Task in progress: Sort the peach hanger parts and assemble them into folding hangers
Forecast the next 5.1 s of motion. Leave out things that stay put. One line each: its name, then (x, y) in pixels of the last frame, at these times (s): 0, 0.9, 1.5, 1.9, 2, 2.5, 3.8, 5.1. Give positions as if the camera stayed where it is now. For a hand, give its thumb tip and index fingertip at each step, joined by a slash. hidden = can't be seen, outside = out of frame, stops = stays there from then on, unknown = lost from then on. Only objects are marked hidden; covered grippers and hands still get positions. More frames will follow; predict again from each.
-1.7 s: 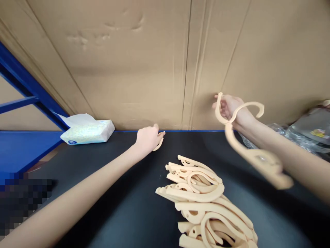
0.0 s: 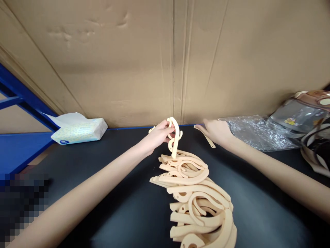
peach folding hanger: (176, 134) (194, 114) (191, 122) (214, 120) (214, 121) (187, 114) (207, 130) hidden
peach folding hanger: (186, 163) (186, 163) (186, 163) (186, 163) (186, 163) (186, 163) (186, 163) (195, 147)
peach hanger hook: hidden (176, 130) (184, 135) (178, 136) stops
small peach hanger end piece: hidden hidden hidden hidden hidden (173, 130) (147, 134) (147, 132)
left hand: (176, 128)/(175, 129) (181, 117)/(182, 124) (183, 122)/(183, 130) (179, 129)/(175, 132) (180, 127)/(177, 129) (181, 121)/(184, 122) (154, 129)/(153, 127) (180, 138)/(181, 138)
right hand: (196, 124)/(201, 129) (194, 113)/(190, 116) (199, 125)/(195, 126) (207, 98)/(204, 94) (211, 96)/(212, 87) (199, 112)/(197, 112) (217, 136)/(211, 137) (191, 132)/(191, 136)

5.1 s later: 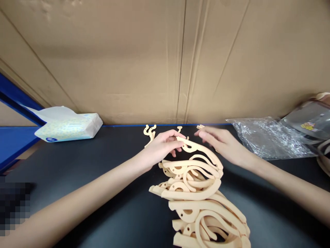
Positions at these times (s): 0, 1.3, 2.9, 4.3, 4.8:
peach folding hanger: (204, 153) hidden hidden (207, 119) (224, 115)
peach hanger hook: hidden hidden hidden (192, 141) (199, 133)
small peach hanger end piece: hidden (157, 136) (160, 130) stops
left hand: (186, 142)/(187, 141) (162, 116)/(163, 121) unknown

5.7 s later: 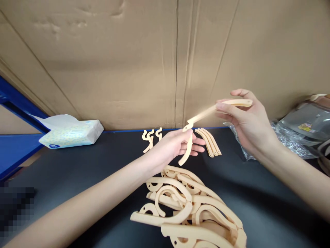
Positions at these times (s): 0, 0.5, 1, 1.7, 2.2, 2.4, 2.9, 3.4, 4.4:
peach folding hanger: (209, 112) (186, 132) (201, 154) (221, 135) (217, 139) (216, 139) hidden hidden hidden
peach folding hanger: (170, 198) (170, 198) (170, 198) (170, 198) (170, 198) (170, 198) (170, 198) (170, 198) (198, 146)
small peach hanger end piece: (187, 147) (171, 149) (179, 142) (136, 142) (146, 136) (149, 138) hidden hidden hidden
left hand: (195, 130)/(199, 139) (182, 124)/(182, 141) (183, 141)/(177, 152) (140, 134)/(133, 142) (158, 141)/(142, 133) (164, 138)/(145, 128) (155, 136)/(147, 132) (152, 138)/(146, 134) (171, 121)/(172, 132)
right hand: (217, 107)/(228, 98) (193, 135)/(194, 136) (191, 137)/(191, 147) (227, 139)/(225, 139) (229, 145)/(220, 146) (218, 140)/(215, 136) (206, 143)/(205, 132) (187, 166)/(188, 161) (185, 124)/(184, 127)

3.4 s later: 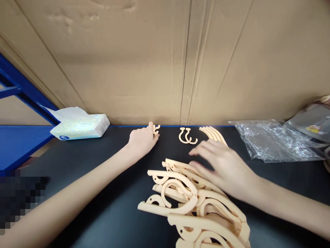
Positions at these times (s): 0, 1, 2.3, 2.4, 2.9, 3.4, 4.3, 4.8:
peach folding hanger: (175, 192) (206, 141) (215, 124) (192, 120) (176, 124) (170, 130) (171, 134) (188, 132)
left hand: (157, 133)/(151, 129) (179, 116)/(180, 127) (171, 114)/(170, 123) (177, 109)/(183, 127) (186, 127)/(188, 125) (190, 128)/(185, 138) (181, 115)/(177, 129) (177, 122)/(182, 126)
right hand: (193, 161)/(194, 156) (192, 119)/(191, 123) (225, 94)/(225, 94) (223, 96)/(223, 96) (199, 120)/(197, 117) (201, 124)/(200, 133) (215, 132)/(218, 127) (192, 122)/(193, 130)

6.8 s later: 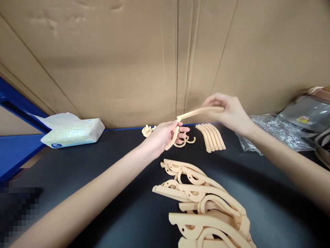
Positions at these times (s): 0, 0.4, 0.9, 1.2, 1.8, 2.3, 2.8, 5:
peach folding hanger: (193, 113) (187, 126) (230, 115) (224, 129) (221, 135) (221, 135) (221, 135) hidden
small peach hanger end piece: (173, 136) (180, 130) (133, 140) (137, 143) stops
left hand: (179, 122)/(183, 125) (179, 125)/(182, 132) (138, 129)/(136, 132) (143, 137)/(137, 136) (146, 126)/(144, 123) (172, 171)/(172, 155) (179, 176)/(177, 167) (163, 115)/(164, 122)
right hand: (205, 112)/(203, 108) (197, 129)/(195, 135) (228, 117)/(225, 116) (231, 133)/(226, 135) (233, 135)/(230, 129) (243, 134)/(240, 126) (208, 200)/(216, 191) unknown

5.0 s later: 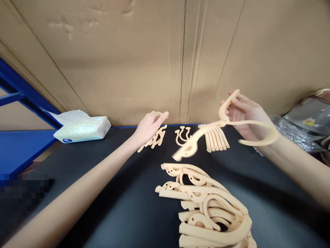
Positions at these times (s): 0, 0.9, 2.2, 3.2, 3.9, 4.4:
peach folding hanger: hidden (183, 136) (181, 137) (185, 139) (198, 125) (233, 137)
curved peach hanger arm: hidden (211, 148) (225, 134) hidden hidden (225, 136)
peach hanger hook: hidden hidden hidden (178, 136) (192, 143) (184, 132)
left hand: (167, 114)/(168, 121) (193, 136)/(200, 141) (184, 142)/(179, 142) (185, 123)/(182, 132) (190, 130)/(185, 143) (186, 130)/(185, 137)

